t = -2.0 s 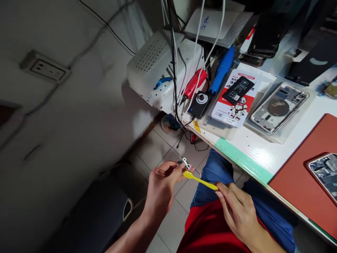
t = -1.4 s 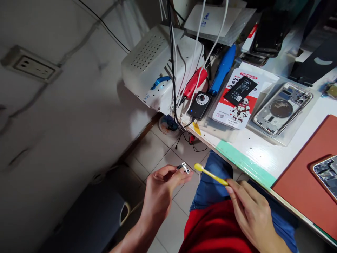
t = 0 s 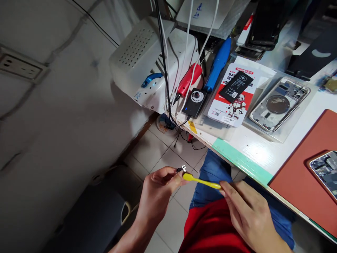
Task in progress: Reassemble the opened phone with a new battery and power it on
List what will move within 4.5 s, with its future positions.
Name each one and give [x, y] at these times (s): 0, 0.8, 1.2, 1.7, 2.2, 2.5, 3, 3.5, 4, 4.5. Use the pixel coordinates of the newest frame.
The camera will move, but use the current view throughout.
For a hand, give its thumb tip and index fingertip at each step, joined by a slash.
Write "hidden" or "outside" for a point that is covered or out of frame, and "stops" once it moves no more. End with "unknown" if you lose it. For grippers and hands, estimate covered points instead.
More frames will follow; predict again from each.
small black and silver phone component: [182, 169] [187, 172] [187, 168] [190, 173] [190, 172] [194, 178] [195, 179] [195, 180] [196, 179] [188, 166]
yellow toothbrush: [205, 183] [216, 172] [210, 183] [208, 179] [223, 185] [214, 181] [213, 185] [214, 173] [216, 185] [211, 183]
left hand: [189, 172]/[183, 177] [187, 170]/[180, 175] [193, 170]/[185, 177] [195, 171]/[188, 179] [192, 171]/[189, 178] [195, 177]/[193, 180] [196, 177]/[193, 181] [197, 179]/[193, 184] [198, 177]/[195, 185] [189, 166]/[188, 169]
right hand: [230, 191]/[223, 180] [231, 190]/[223, 184] [231, 194]/[224, 183] [232, 191]/[226, 180] [240, 201]/[231, 192] [231, 196]/[222, 191] [230, 194]/[221, 191] [231, 191]/[223, 189] [231, 196]/[222, 192] [229, 202]/[223, 207]

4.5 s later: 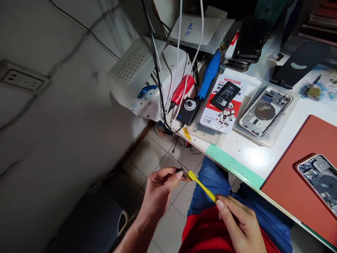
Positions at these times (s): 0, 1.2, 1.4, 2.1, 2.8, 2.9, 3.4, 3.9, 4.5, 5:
small black and silver phone component: [182, 172] [183, 167] [182, 168] [182, 167] [183, 169] [183, 170] [183, 170] [195, 185] [197, 198] [195, 204]
yellow toothbrush: [205, 188] [207, 184] [207, 185] [209, 181] [210, 183] [207, 181] [225, 173] [216, 178] [212, 193] [211, 195]
left hand: [183, 172]/[182, 175] [184, 169]/[185, 173] [184, 169]/[184, 173] [182, 166]/[176, 172] [184, 170]/[183, 177] [184, 171]/[184, 176] [185, 170]/[186, 174] [180, 193]/[191, 200] [187, 198]/[185, 216] [181, 202]/[180, 211]
right hand: [222, 208]/[216, 213] [222, 202]/[215, 194] [226, 205]/[220, 194] [223, 201]/[215, 196] [225, 199]/[217, 193] [227, 200]/[219, 192] [235, 197]/[230, 190] [203, 194]/[202, 197] [240, 204]/[226, 192] [244, 205]/[229, 193]

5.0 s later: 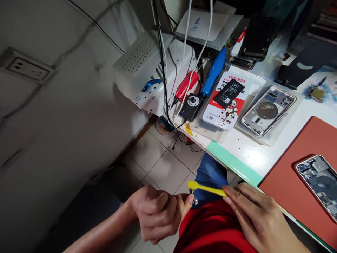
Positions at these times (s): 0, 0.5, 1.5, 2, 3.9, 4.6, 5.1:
small black and silver phone component: [194, 198] [193, 200] [192, 188] [190, 185] hidden hidden hidden
yellow toothbrush: [210, 190] [212, 196] [220, 196] [213, 210] outside outside outside
right hand: [241, 200]/[227, 188] [231, 200]/[219, 192] [243, 204]/[231, 193] [241, 219]/[225, 204] outside outside unknown

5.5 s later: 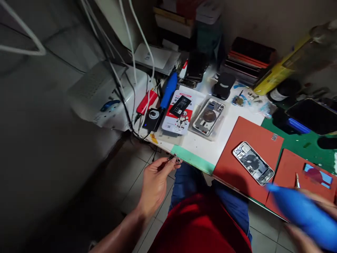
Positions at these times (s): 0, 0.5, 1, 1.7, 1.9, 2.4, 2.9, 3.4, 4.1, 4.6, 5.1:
small black and silver phone component: [176, 159] [153, 172] [148, 176] [148, 174] [148, 174] [147, 177] [147, 174] [149, 175] stops
blue rubber air blower: [287, 199] [175, 196] [170, 204] [160, 204] [160, 205] [160, 208] [163, 203] [177, 180] [174, 185] [170, 191] [168, 195]
left hand: [178, 158]/[176, 161] [152, 173]/[154, 174] [147, 176]/[150, 177] [148, 174]/[150, 177] [147, 174]/[149, 177] [146, 178]/[149, 176] [146, 174]/[148, 175] [146, 176]/[149, 174] [148, 177]/[150, 174] [149, 178]/[152, 175] [150, 178]/[153, 174]

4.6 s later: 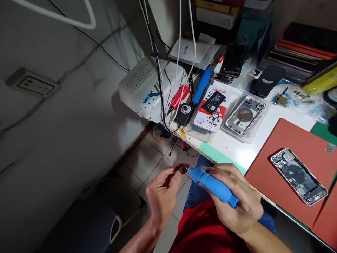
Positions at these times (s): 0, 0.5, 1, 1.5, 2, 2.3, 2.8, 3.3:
small black and silver phone component: [181, 168] [182, 168] [182, 167] [183, 165] [184, 170] [185, 173] [185, 174] [188, 163]
blue rubber air blower: [214, 186] [214, 191] [216, 201] [221, 196] [228, 186] [224, 197] [227, 180] [233, 205]
left hand: [180, 169]/[183, 167] [182, 169]/[184, 166] [180, 170]/[184, 166] [181, 166]/[184, 164] [180, 173]/[185, 169] [180, 178]/[185, 179] [176, 184]/[184, 183] [188, 165]/[190, 161]
right hand: [211, 184]/[210, 177] [214, 185]/[208, 180] [218, 196]/[208, 189] [219, 189]/[215, 183] [212, 188]/[220, 171] [221, 197]/[220, 187] [216, 185]/[216, 175] [230, 202]/[220, 192]

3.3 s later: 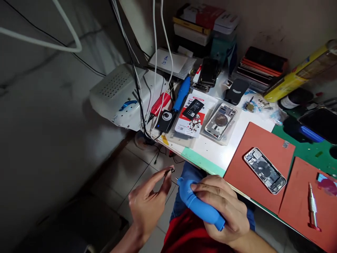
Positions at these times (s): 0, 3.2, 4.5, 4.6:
small black and silver phone component: [170, 171] hidden [248, 171] [249, 171]
blue rubber air blower: [202, 205] outside stops
right hand: [205, 203]/[195, 196] [268, 185]/[288, 168] [257, 174]/[246, 173] [259, 174]/[247, 174]

